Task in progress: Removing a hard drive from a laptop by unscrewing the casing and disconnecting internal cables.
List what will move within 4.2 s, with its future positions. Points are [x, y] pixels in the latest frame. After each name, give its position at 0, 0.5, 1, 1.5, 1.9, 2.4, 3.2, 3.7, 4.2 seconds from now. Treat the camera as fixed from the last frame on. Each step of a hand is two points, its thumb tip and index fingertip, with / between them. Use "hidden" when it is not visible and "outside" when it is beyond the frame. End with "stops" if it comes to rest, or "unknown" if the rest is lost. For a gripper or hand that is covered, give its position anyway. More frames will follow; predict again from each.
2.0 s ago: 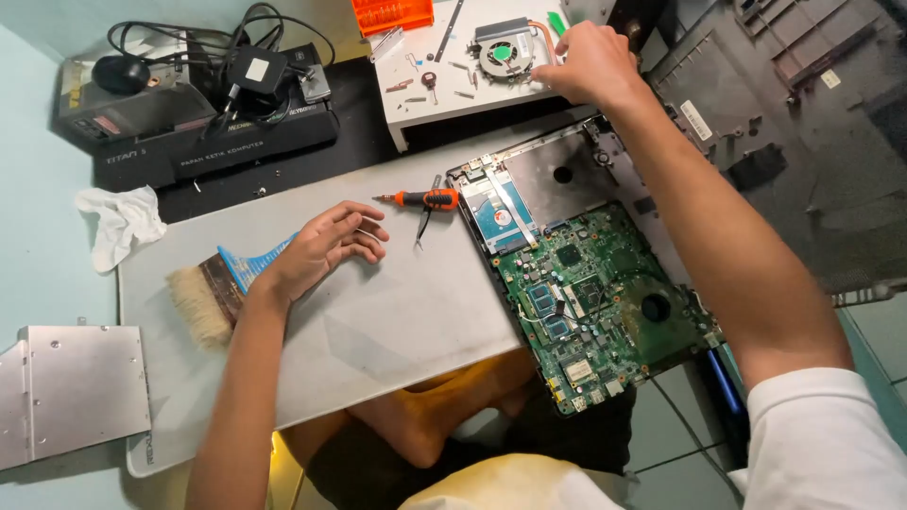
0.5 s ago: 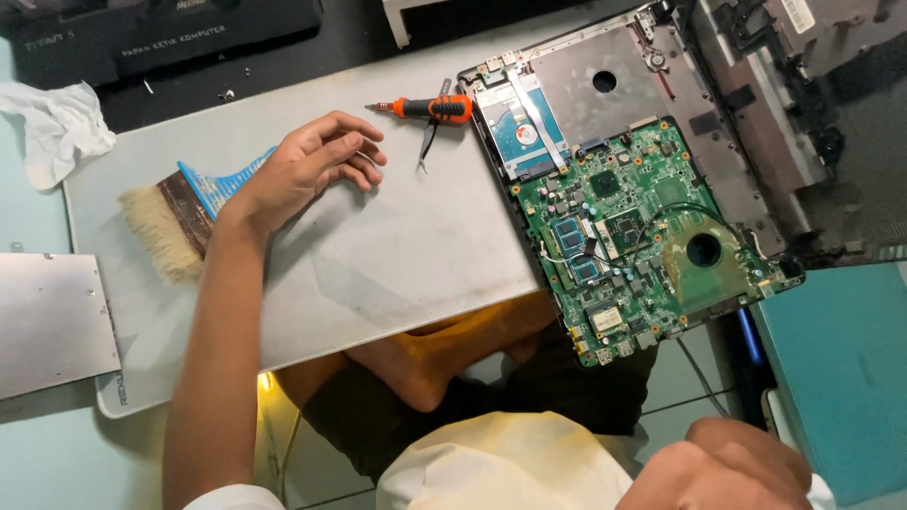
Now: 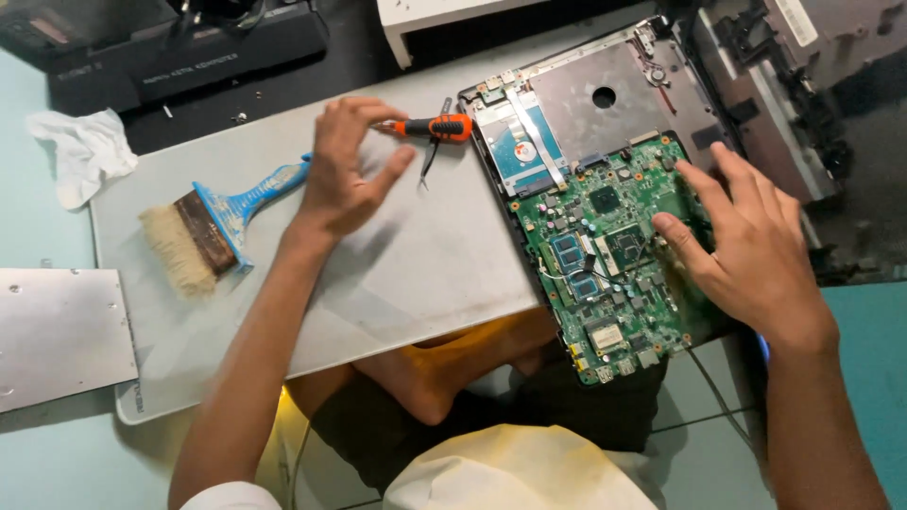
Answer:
open laptop base with green motherboard: [624, 203] [619, 206] [577, 235] [523, 233] [501, 217] [505, 189] [450, 194] [422, 199] [422, 199]
orange and black screwdriver: [428, 127] [392, 150] [342, 120] [351, 139] [330, 135] [302, 148] [147, 114] [344, 170] [159, 134]
black curved tweezers: [432, 146] [421, 150] [369, 141] hidden hidden hidden [153, 77] [362, 145] [424, 38]
blue-handled paintbrush: [220, 224] [220, 224] [220, 224] [220, 224] [216, 222] [206, 224] [163, 207] [163, 207] [182, 211]
left hand: [414, 153]/[404, 119] [394, 162]/[398, 132] [344, 141]/[339, 107] [366, 146]/[351, 142] [341, 148]/[334, 143] [334, 155]/[322, 166] [208, 104]/[206, 107] [365, 187]/[356, 152] [212, 139]/[186, 150]
right hand: [658, 227]/[681, 165] [638, 240]/[655, 182] [603, 274]/[596, 213] [566, 257]/[536, 210] [537, 204]/[508, 141] [530, 104]/[539, 67] [431, 119]/[420, 69] [407, 139]/[397, 135] [471, 29]/[472, 39]

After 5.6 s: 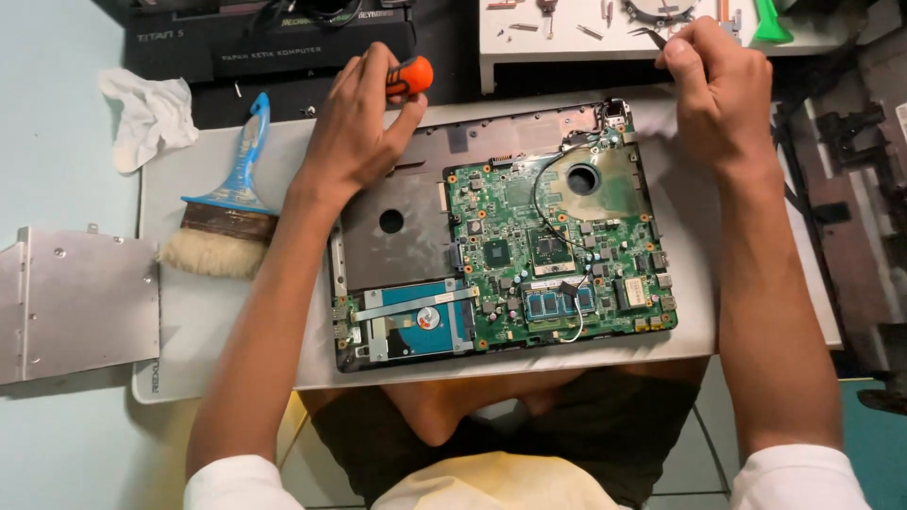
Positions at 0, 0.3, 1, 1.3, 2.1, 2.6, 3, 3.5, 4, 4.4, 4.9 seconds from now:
orange and black screwdriver: [401, 81] [418, 103] [436, 95] [452, 100] [448, 114] [435, 102] [450, 103] [445, 115] stops
black curved tweezers: [655, 38] [625, 72] [628, 86] [625, 86] [623, 88] [615, 90] [632, 92] [628, 78] [619, 131] [615, 138] [597, 112]
thin black antenna cable with white tip: [539, 205] [539, 205] [539, 205] [539, 205] [539, 205] [539, 205] [539, 205] [539, 205] [539, 205] [540, 199] [513, 147]
left hand: [416, 99]/[393, 77] [427, 116]/[422, 94] [419, 114]/[432, 77] [436, 119]/[445, 87] [446, 123]/[443, 101] [438, 111]/[428, 94] [459, 106]/[438, 102] [458, 112]/[435, 116] [459, 113]/[437, 112] [456, 112]/[436, 112] [452, 113]/[432, 114]
right hand: [680, 49]/[666, 64] [648, 67]/[658, 81] [640, 96]/[658, 105] [641, 92]/[658, 105] [644, 94]/[647, 95] [615, 104]/[644, 95] [629, 96]/[649, 89] [647, 87]/[642, 83] [614, 143]/[596, 127] [596, 159]/[586, 131] [585, 117]/[579, 107]

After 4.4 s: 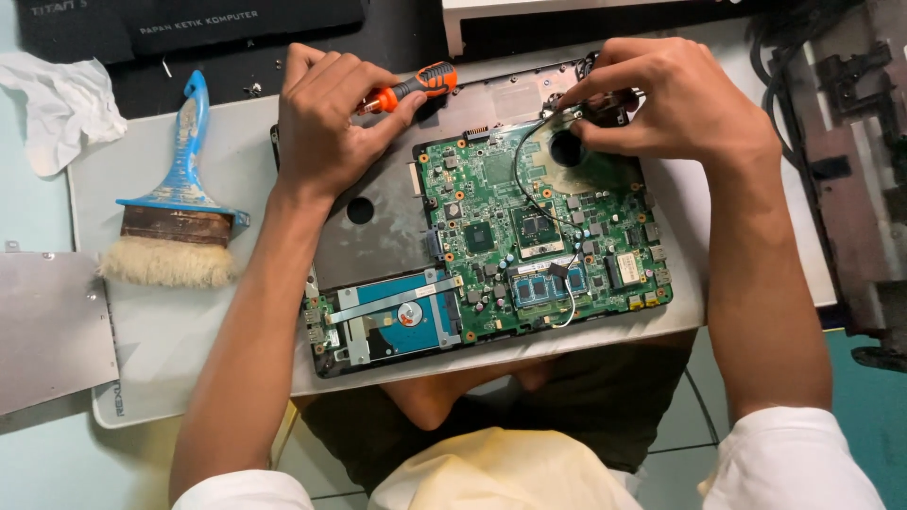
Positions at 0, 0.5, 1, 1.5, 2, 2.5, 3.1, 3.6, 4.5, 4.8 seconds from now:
orange and black screwdriver: [410, 89] [404, 91] [375, 62] [383, 63] [390, 74] [354, 51] [364, 57] [463, 132] outside outside
black curved tweezers: [595, 105] [575, 77] [583, 55] [577, 53] [599, 70] [547, 64] [559, 74] [536, 143] [645, 33] [639, 37]
thin black antenna cable with white tip: [519, 180] [485, 124] [463, 56] [444, 69] [445, 65] [449, 59] [442, 71] stops
left hand: [418, 87]/[396, 88] [413, 88]/[392, 92] [387, 56]/[365, 67] [394, 71]/[368, 71] [402, 78]/[376, 79] [367, 48]/[345, 61] [380, 55]/[355, 63] [454, 157]/[440, 103] [411, 132]/[395, 133] [407, 123]/[387, 117]
right hand: [576, 130]/[564, 99] [562, 84]/[555, 72] [557, 50]/[554, 30] [550, 55]/[553, 29] [588, 84]/[577, 64] [573, 72]/[560, 54] [546, 69]/[540, 53] [493, 162]/[481, 117] [603, 9]/outside [593, 13]/outside

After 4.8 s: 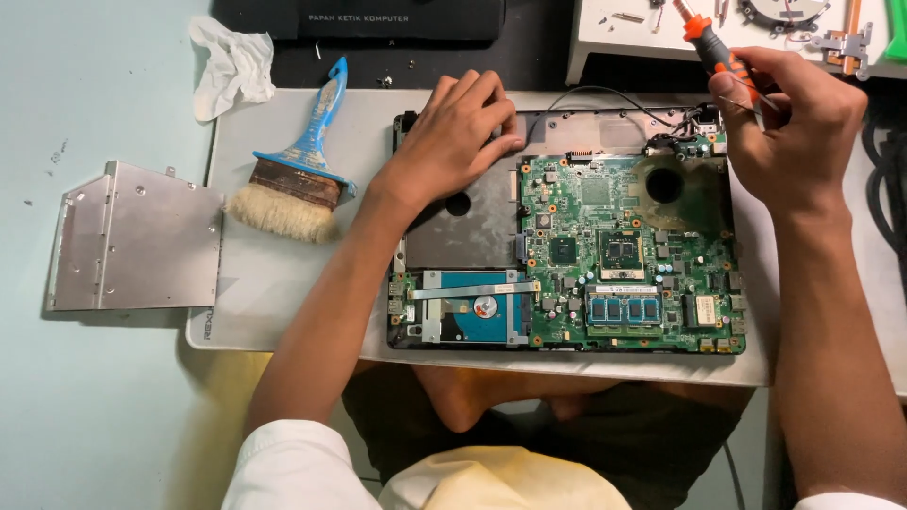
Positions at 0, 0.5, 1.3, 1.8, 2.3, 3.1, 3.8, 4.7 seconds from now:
orange and black screwdriver: [713, 51] [710, 55] [705, 52] [703, 53] [702, 77] [785, 104] [655, 142] [566, 137]
black curved tweezers: [761, 99] [759, 100] [750, 91] [749, 94] [751, 106] hidden hidden [691, 142]
left hand: [520, 138]/[503, 129] [500, 143]/[495, 137] [443, 97]/[440, 101] [421, 68]/[437, 65] [506, 125]/[504, 106] [510, 106]/[500, 109] [557, 157]/[563, 109] [548, 150]/[531, 137]
right hand: [720, 71]/[737, 51] [721, 74]/[735, 53] [713, 71]/[731, 49] [712, 72]/[730, 50] [724, 91]/[730, 70] [811, 60]/[826, 102] [644, 139]/[666, 133] [659, 156]/[649, 135]

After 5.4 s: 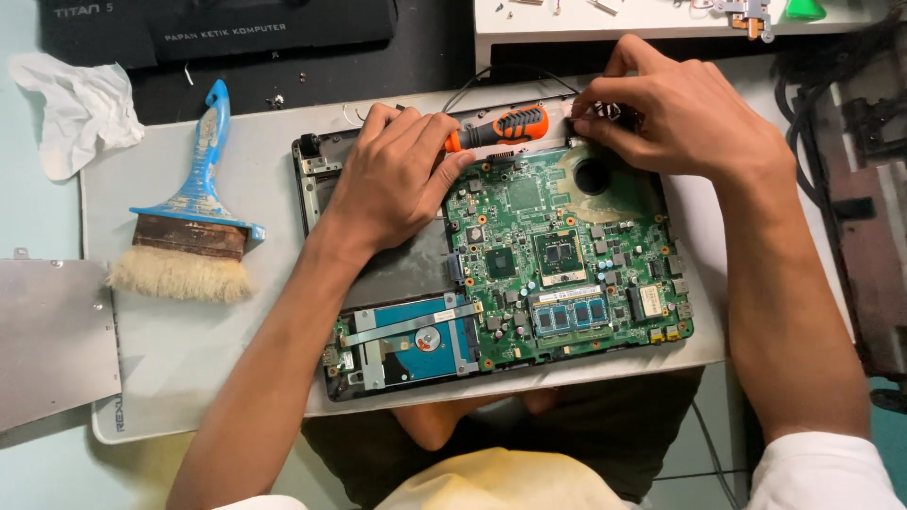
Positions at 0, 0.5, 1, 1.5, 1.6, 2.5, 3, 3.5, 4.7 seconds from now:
orange and black screwdriver: [488, 133] [478, 124] [476, 122] [473, 123] [472, 122] [475, 126] [479, 134] stops
black curved tweezers: [609, 113] [634, 98] [600, 137] [581, 146] [580, 145] [577, 146] [578, 141] [594, 147] [584, 149]
right hand: [587, 130]/[587, 113] [604, 131]/[601, 97] [613, 150]/[602, 131] [604, 150]/[590, 143] [603, 151]/[587, 145] [601, 145]/[583, 143] [597, 141]/[585, 140] [600, 147]/[597, 146] [594, 162]/[590, 153]

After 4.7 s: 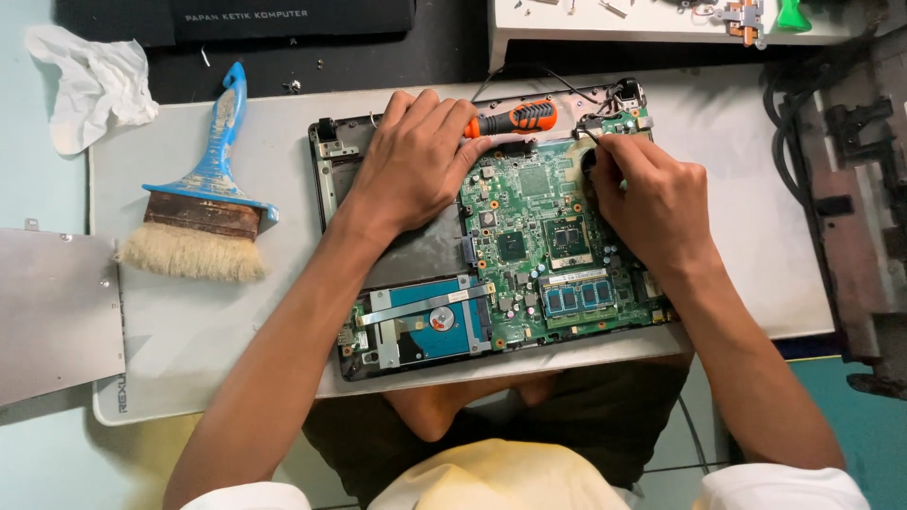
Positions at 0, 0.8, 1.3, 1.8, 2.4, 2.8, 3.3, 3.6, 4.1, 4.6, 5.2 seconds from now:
black curved tweezers: [597, 140] [659, 144] [648, 142] [635, 134] [664, 132] [644, 126] [622, 97] [645, 121] [683, 116] [629, 89] [611, 95]
short black cable with silver connector: [587, 127] [591, 130] [592, 128] [592, 124] [582, 117] [581, 115] [574, 81] [572, 106] [574, 112] [574, 112] [571, 86]
right hand: [605, 154]/[602, 145] [656, 135]/[650, 138] [641, 139]/[634, 138] [630, 131]/[627, 129] [649, 126]/[647, 118] [636, 123]/[634, 118] [629, 103]/[625, 94] [635, 118]/[629, 106] [651, 123]/[644, 105] [628, 94]/[619, 78] [607, 87]/[606, 74]

